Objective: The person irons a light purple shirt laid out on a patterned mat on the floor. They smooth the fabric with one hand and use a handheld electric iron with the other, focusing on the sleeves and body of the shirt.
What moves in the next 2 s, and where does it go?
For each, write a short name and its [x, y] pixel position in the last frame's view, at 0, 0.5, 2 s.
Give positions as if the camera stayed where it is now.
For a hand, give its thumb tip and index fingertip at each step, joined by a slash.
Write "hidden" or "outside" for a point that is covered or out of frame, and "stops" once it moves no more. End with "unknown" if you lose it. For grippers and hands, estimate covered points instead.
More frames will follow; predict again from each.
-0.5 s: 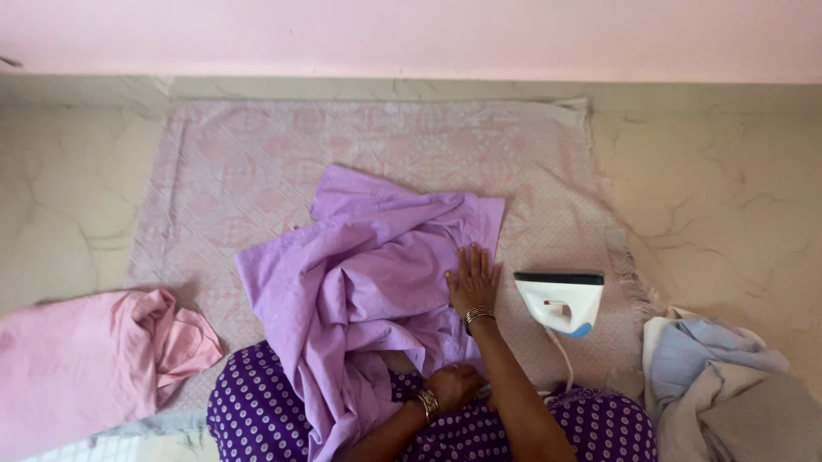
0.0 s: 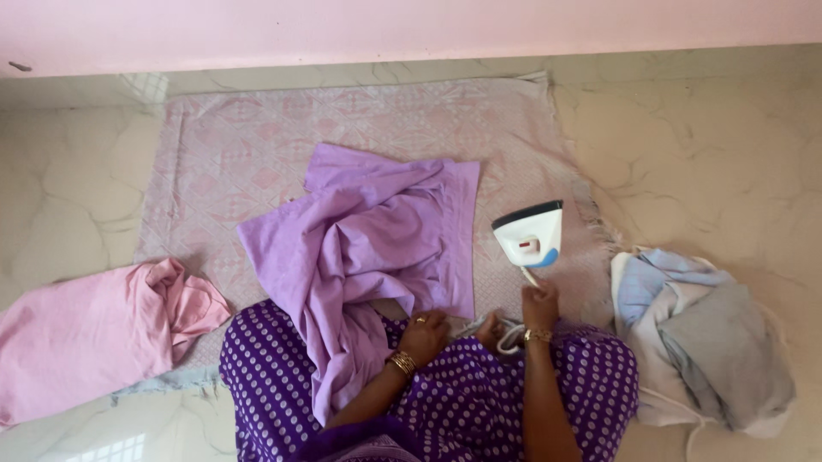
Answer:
white and blue electric iron: [529, 235] [523, 247] [445, 272]
left hand: [446, 338]/[446, 327] [445, 350]/[445, 340] [446, 310]/[443, 286]
right hand: [526, 282]/[541, 279] [518, 264]/[535, 253] [463, 253]/[486, 241]

